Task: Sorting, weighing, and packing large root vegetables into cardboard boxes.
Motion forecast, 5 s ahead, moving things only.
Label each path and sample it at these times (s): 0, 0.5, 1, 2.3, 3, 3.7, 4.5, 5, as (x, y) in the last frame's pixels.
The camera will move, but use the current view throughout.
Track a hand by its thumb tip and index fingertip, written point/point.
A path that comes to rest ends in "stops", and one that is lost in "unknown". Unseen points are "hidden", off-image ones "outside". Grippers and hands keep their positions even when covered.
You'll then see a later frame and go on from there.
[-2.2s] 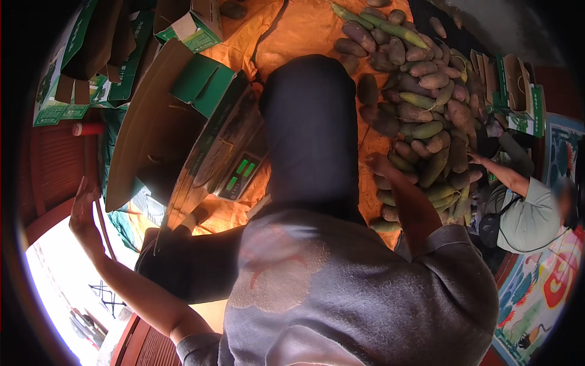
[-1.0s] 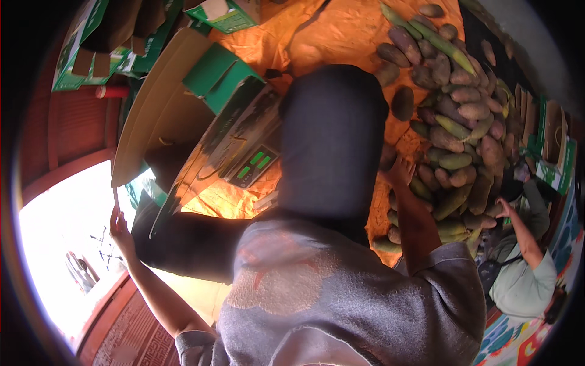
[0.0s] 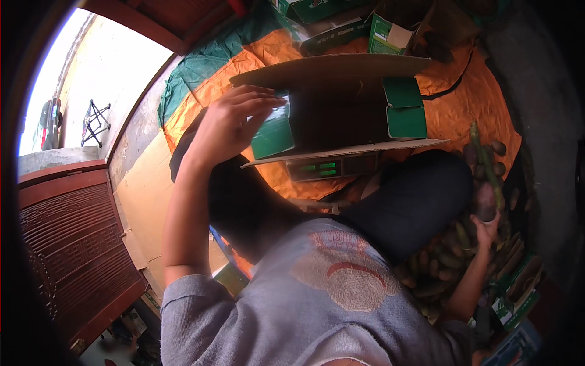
purple radish: (485, 201) (412, 92) (305, 128) hidden hidden hidden hidden hidden
brown oval radish: hidden hidden hidden hidden (445, 197) (426, 198) (499, 208) (353, 87)
left hand: (266, 110)/(280, 101) (258, 120)/(248, 119) (221, 119)/(232, 91) (225, 104)/(245, 83) (157, 110)/(151, 94) (156, 118)/(154, 101) (230, 81)/(239, 66) (272, 133)/(272, 116)
right hand: (475, 217)/(497, 205) (434, 139)/(419, 63) (319, 139)/(306, 108) (506, 137)/(501, 123) (436, 202)/(447, 210) (414, 200)/(420, 207) (499, 220)/(499, 210) (383, 120)/(369, 74)

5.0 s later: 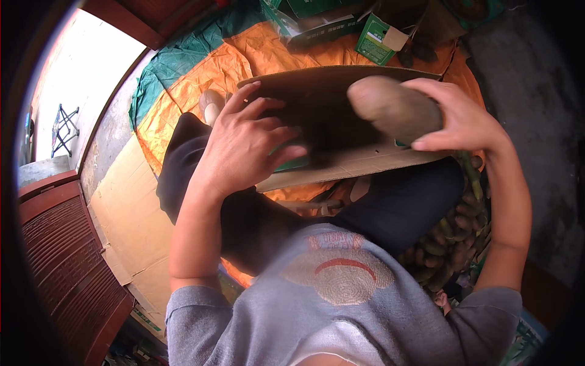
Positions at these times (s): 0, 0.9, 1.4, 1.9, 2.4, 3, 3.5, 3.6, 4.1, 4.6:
brown tapered radish: (455, 171) (455, 171) (455, 171) (455, 171) (455, 171) (455, 181) (462, 185) (463, 185) (471, 189) (429, 119)
left hand: (297, 150)/(294, 128) (302, 154)/(298, 140) (303, 138)/(305, 133) (491, 255)/(509, 238) (511, 221)/(510, 219) (420, 61)/(456, 36) (264, 71)/(271, 29) (256, 94)/(265, 64) (319, 148)/(316, 136) (241, 146)/(260, 132)
right hand: (419, 145)/(403, 92) (319, 128)/(316, 116) (490, 105)/(487, 103) (406, 223)/(408, 215) (421, 189)/(427, 181) (432, 185)/(439, 171) (416, 207)/(419, 197) (412, 204)/(417, 196) (457, 198)/(466, 196) (438, 144)/(437, 97)

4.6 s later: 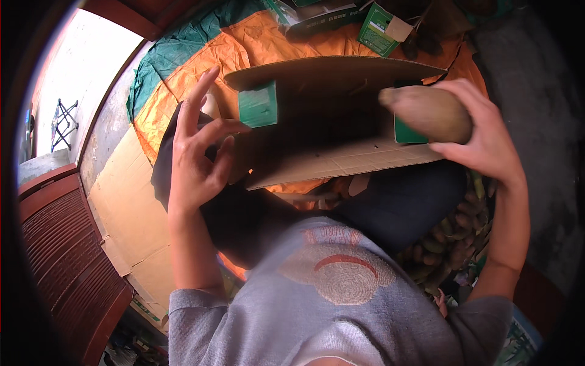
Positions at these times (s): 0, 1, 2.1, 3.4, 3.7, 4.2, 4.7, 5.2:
green radish: hidden hidden hidden (443, 271) (443, 271) (439, 263) (430, 262) (448, 234)
left hand: (223, 142)/(243, 127) (236, 144)/(259, 103) (153, 85)/(159, 69) (159, 96)/(166, 77) (157, 98)/(165, 78) (153, 101)/(163, 81) (150, 94)/(158, 77) (281, 118)/(309, 111)
right hand: (441, 142)/(441, 90) (508, 123)/(506, 107) (402, 260)/(408, 259) (384, 245)/(396, 230) (401, 246)/(411, 235) (433, 272)/(450, 263) (427, 273)/(437, 266) (440, 245)/(453, 239)

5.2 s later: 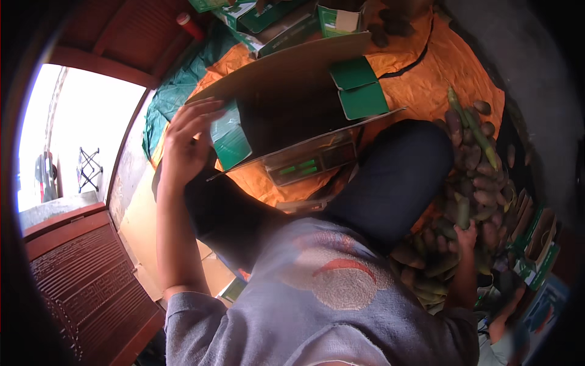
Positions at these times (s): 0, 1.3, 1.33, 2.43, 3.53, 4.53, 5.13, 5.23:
left hand: (211, 122)/(227, 112) (183, 141)/(196, 107) (184, 141)/(197, 108) (176, 133)/(181, 116) (180, 134)/(185, 119) (177, 133)/(183, 118) (181, 140)/(186, 123) (182, 145)/(186, 129)
right hand: (457, 226)/(471, 217) (279, 104)/(261, 84) (289, 85)/(270, 63) (376, 241)/(375, 234) (384, 240)/(389, 224) (384, 225)/(394, 212) (396, 227)/(410, 219) (393, 228)/(408, 219)

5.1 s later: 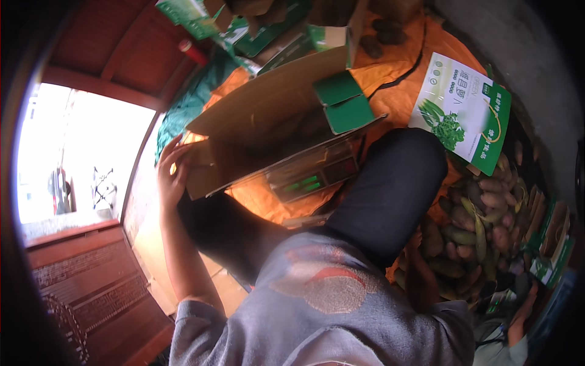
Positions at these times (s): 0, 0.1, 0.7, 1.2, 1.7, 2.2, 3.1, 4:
plump brown radish: hidden hidden hidden (481, 132) (252, 152) (233, 161) hidden hidden
left hand: (185, 160)/(188, 146) (186, 165)/(189, 151) (186, 158)/(189, 144) (199, 172)/(195, 150) (206, 195)/(195, 149) (208, 196)/(195, 151) (157, 153)/(153, 142) (146, 141)/(143, 133)
right hand: (403, 237)/(418, 229) (401, 239)/(415, 229) (415, 225)/(426, 216) (483, 144)/(494, 126) (272, 156)/(270, 133) (306, 66)/(298, 50) (427, 223)/(434, 214) (355, 112)/(350, 105)

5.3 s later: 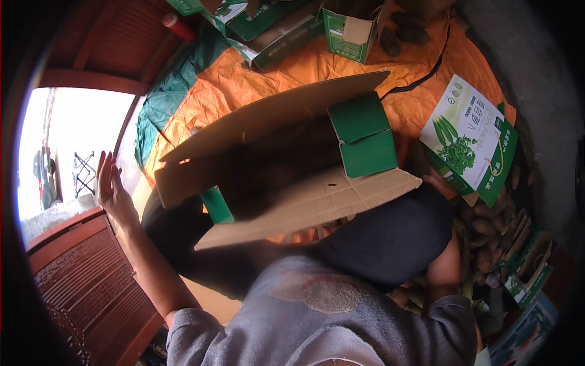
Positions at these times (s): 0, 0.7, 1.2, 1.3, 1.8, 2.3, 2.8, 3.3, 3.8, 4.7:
green-brown radish: (390, 42) (390, 42) (390, 42) (390, 42) (390, 42) (390, 42) (390, 42) (392, 53) (385, 75) (447, 82)
left hand: (113, 163)/(111, 150) (188, 144)/(187, 130) (183, 148)/(185, 139) (187, 148)/(188, 139) (176, 124)/(182, 119) (159, 115)/(166, 107) (135, 108)/(141, 101) (130, 110)/(135, 102) (125, 113)/(131, 103) (136, 113)/(148, 101)
right hand: (424, 182)/(421, 165) (304, 185)/(304, 143) (323, 169)/(319, 157) (309, 169)/(306, 163) (453, 176)/(422, 121) (430, 84)/(429, 80) (400, 61)/(413, 52) (390, 52)/(401, 50) (383, 88)/(394, 85) (456, 82)/(447, 68)

